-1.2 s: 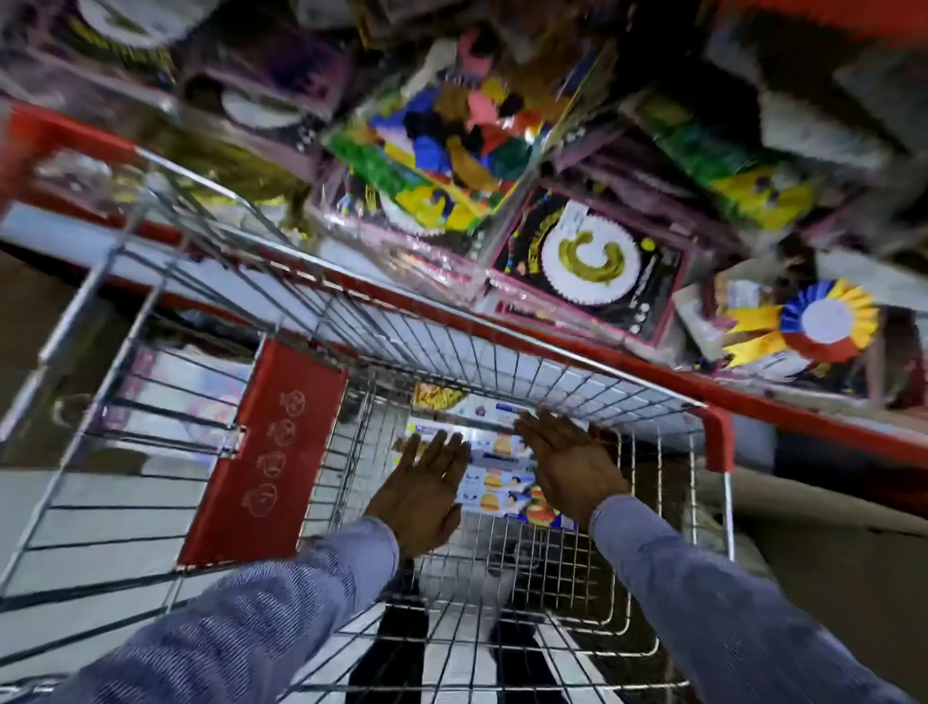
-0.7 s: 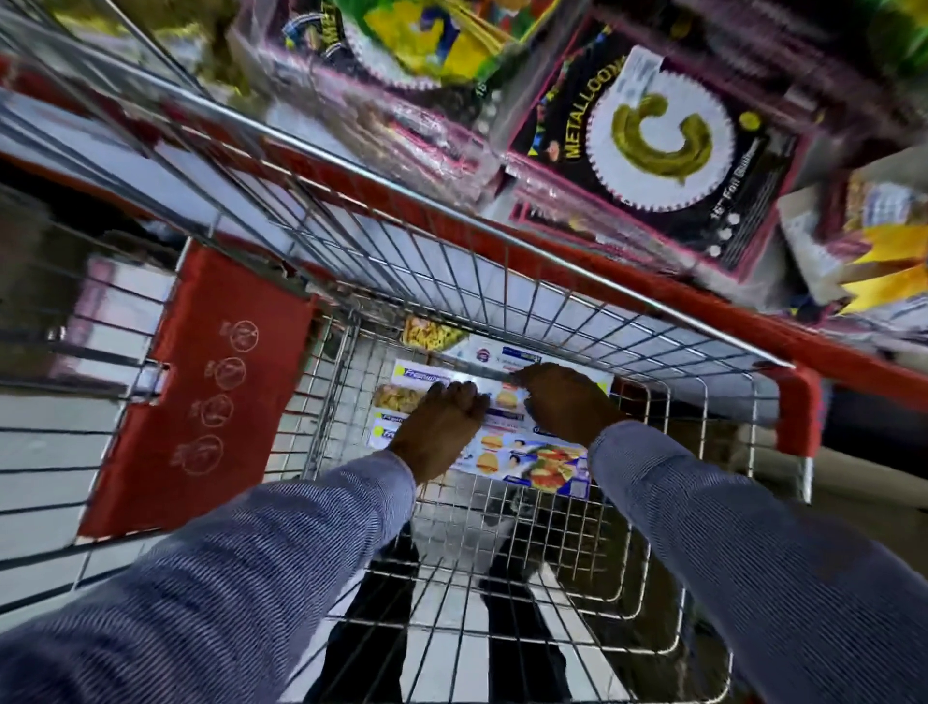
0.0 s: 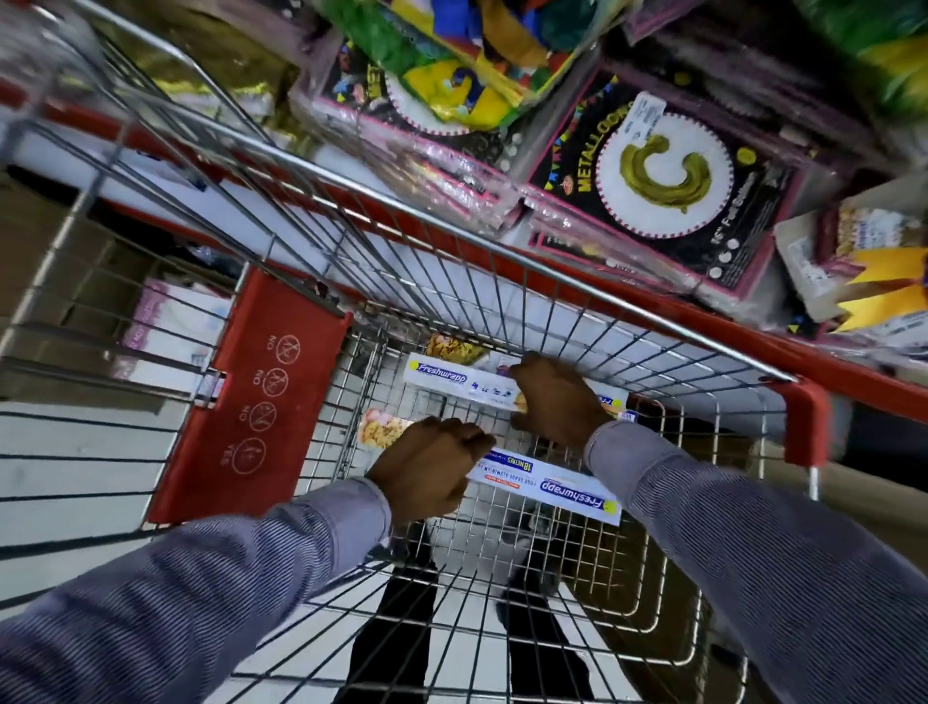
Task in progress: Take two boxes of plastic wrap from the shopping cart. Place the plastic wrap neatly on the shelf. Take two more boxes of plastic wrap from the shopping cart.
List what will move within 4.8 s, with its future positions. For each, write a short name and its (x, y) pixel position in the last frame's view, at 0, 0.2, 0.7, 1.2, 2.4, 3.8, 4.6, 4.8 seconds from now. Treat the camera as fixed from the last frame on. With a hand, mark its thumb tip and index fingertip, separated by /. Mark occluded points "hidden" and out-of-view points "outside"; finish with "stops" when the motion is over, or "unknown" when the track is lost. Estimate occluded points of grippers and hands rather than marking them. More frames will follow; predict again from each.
white Freshwrapp box: (515, 393) (515, 363) hidden hidden hidden hidden hidden hidden
right hand: (511, 422)/(510, 376) (519, 402)/(518, 346) unknown

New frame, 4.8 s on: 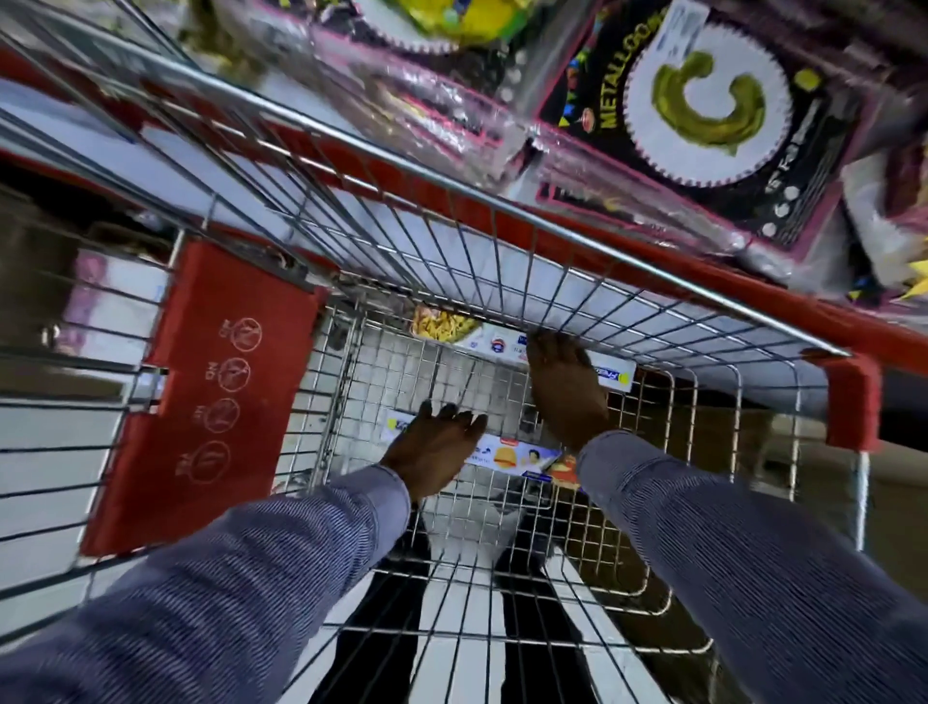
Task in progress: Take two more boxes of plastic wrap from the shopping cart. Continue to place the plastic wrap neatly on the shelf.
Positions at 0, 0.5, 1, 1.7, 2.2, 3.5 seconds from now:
white Freshwrapp box: (522, 348) (529, 368) hidden hidden hidden hidden
left hand: (448, 453)/(475, 414) (434, 468)/(466, 413) unknown
right hand: (557, 402)/(545, 348) (537, 392)/(538, 349) unknown

